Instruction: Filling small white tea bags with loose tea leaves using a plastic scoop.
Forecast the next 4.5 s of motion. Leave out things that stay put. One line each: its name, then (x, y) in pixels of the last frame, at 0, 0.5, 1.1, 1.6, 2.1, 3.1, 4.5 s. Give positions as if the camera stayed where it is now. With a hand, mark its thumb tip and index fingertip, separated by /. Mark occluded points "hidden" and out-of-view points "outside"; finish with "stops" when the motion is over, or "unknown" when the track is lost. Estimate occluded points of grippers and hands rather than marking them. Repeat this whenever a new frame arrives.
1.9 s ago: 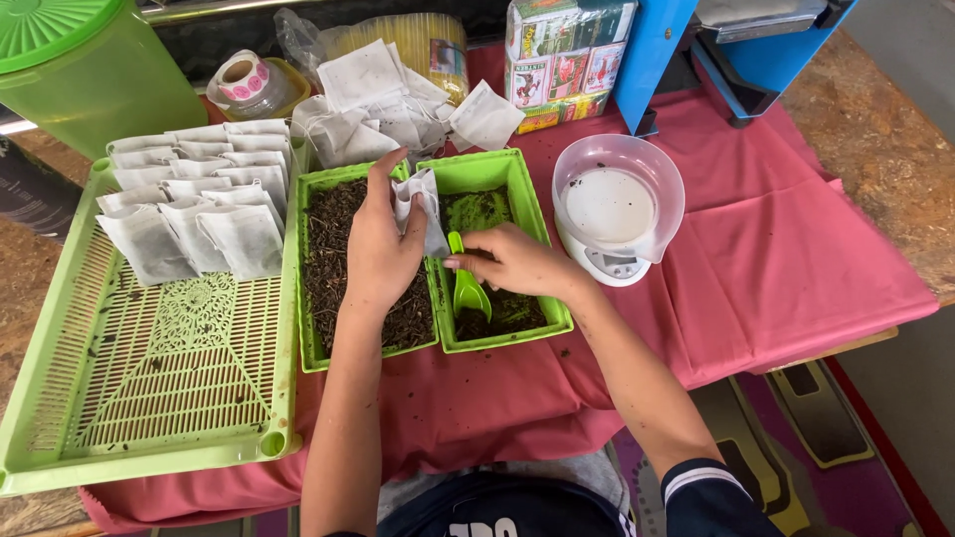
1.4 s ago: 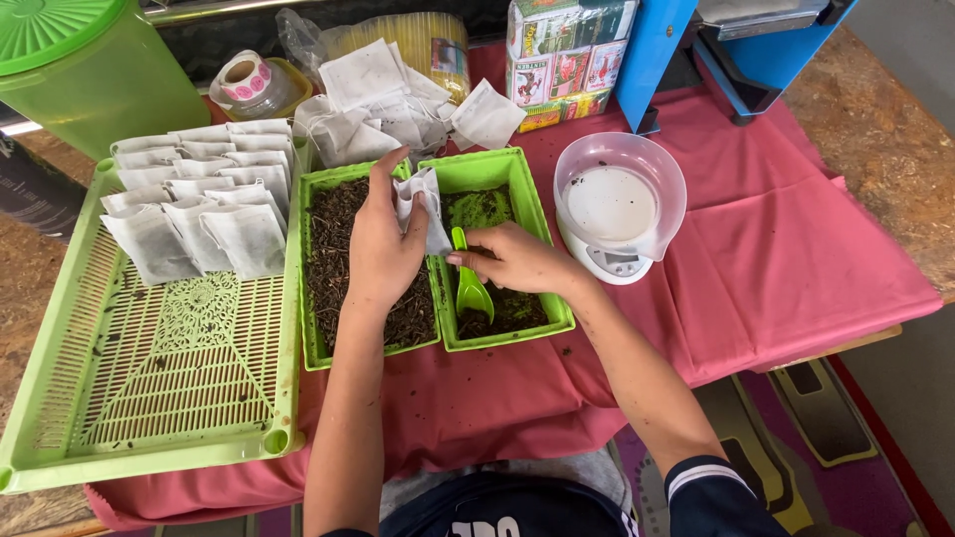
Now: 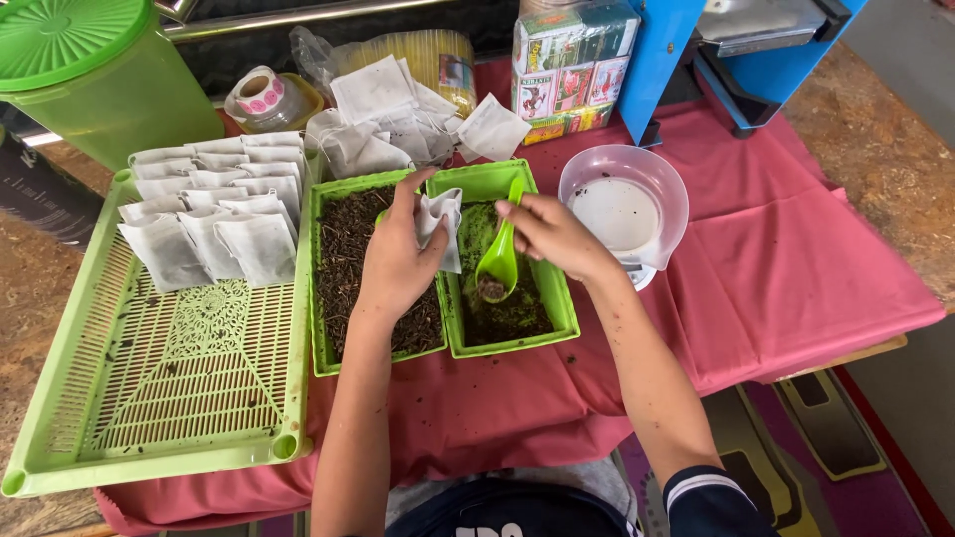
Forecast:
green plastic scoop: (501, 249) (529, 192) (508, 186) (488, 205) (513, 171) (496, 244) (488, 297)
left hand: (435, 225)/(427, 173) (462, 247)/(457, 185) (459, 243)/(452, 181) (455, 236)/(443, 177) (450, 230)/(439, 177) (440, 208)/(432, 172) (437, 212)/(437, 174)
right hand: (508, 207)/(504, 226) (560, 155)/(544, 174) (548, 164)/(527, 169) (500, 210)/(480, 198) (553, 173)/(531, 151) (491, 215)/(502, 219) (485, 276)/(492, 283)

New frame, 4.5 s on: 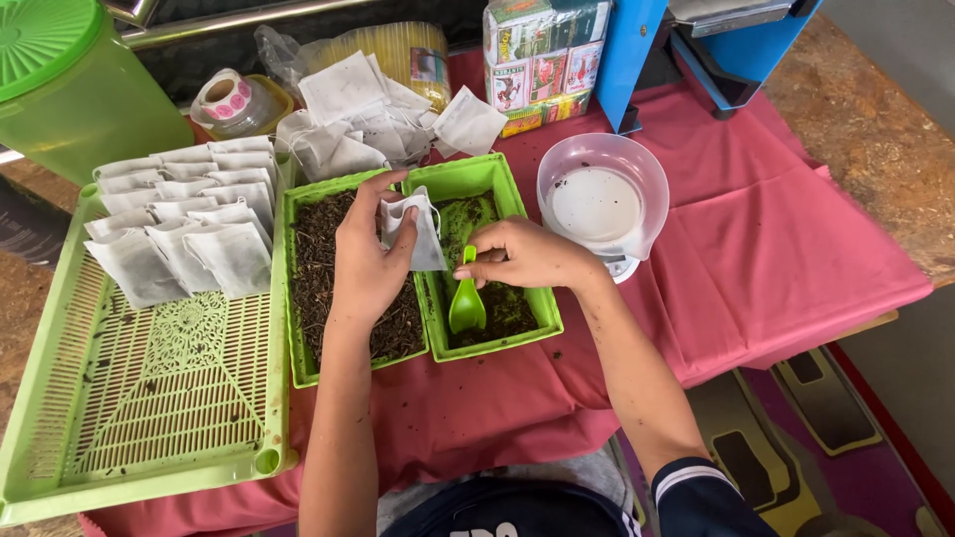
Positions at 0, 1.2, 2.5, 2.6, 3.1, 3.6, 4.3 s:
green plastic scoop: (467, 295) (459, 241) (478, 226) (483, 210) (479, 169) (457, 184) (456, 187)
left hand: (408, 212)/(404, 173) (404, 215)/(400, 174) (425, 233)/(412, 181) (427, 235)/(416, 182) (431, 235)/(419, 184) (426, 230)/(408, 182) (422, 223)/(404, 180)
right hand: (462, 275)/(470, 281) (461, 219)/(458, 218) (489, 176)/(488, 200) (503, 164)/(495, 185) (525, 155)/(502, 155) (496, 180)/(473, 175) (493, 187)/(469, 175)

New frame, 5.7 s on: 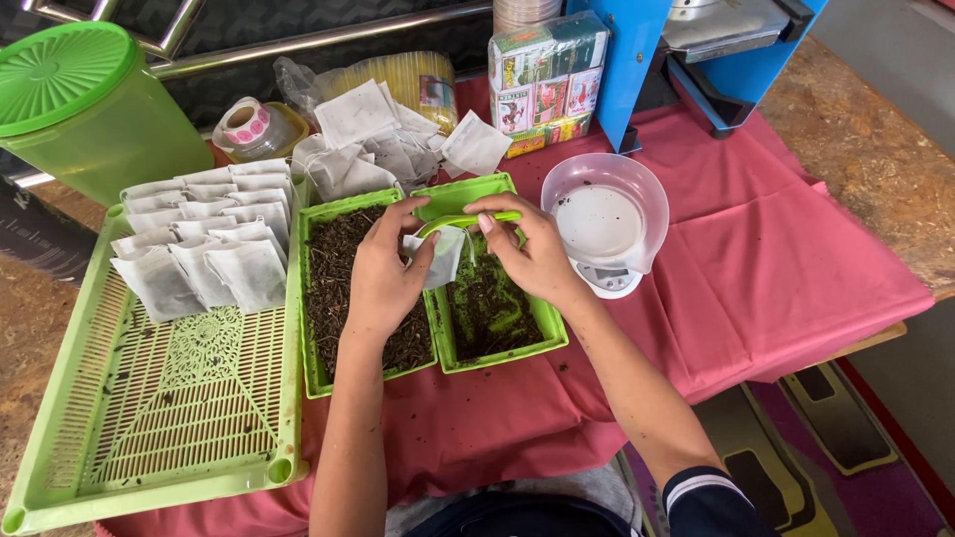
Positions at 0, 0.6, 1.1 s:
right hand: (481, 221)/(465, 207) (491, 224)/(475, 213) (469, 243)/(452, 226)

